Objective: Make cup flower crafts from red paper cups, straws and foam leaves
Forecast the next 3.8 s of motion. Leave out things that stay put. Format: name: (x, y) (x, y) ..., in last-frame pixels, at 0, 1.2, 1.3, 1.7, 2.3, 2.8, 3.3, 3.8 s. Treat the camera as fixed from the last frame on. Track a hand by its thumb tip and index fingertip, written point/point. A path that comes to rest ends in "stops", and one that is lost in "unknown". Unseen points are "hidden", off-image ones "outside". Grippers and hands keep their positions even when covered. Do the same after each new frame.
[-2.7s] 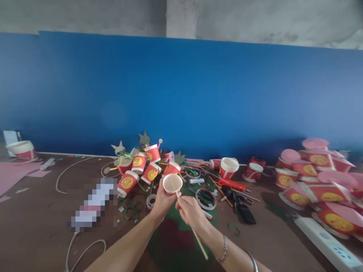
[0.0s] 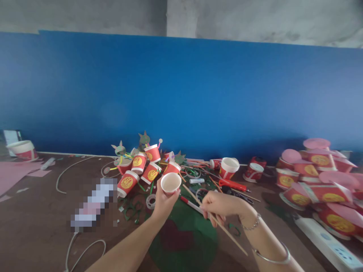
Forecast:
red paper cup with white inside: (171, 184) (172, 186) (173, 186) (172, 185) (172, 185) (174, 187) (178, 189) (178, 189)
long wooden stick: (216, 220) (227, 196) (227, 196) hidden hidden hidden hidden hidden
black-handled scissors: hidden (194, 195) (195, 195) (198, 200) (200, 183) (186, 196) (184, 200) (183, 201)
left hand: (178, 189)/(169, 178) (180, 191)/(171, 180) (180, 190)/(171, 180) (180, 190)/(171, 179) (180, 189)/(171, 179) (183, 194)/(174, 181) (185, 200)/(177, 182) (185, 201)/(177, 181)
right hand: (199, 208)/(209, 221) (202, 195)/(195, 192) (202, 196)/(194, 193) (204, 198)/(193, 187) (197, 181)/(201, 192) (193, 194)/(183, 188) (194, 198)/(182, 190) (193, 198)/(181, 193)

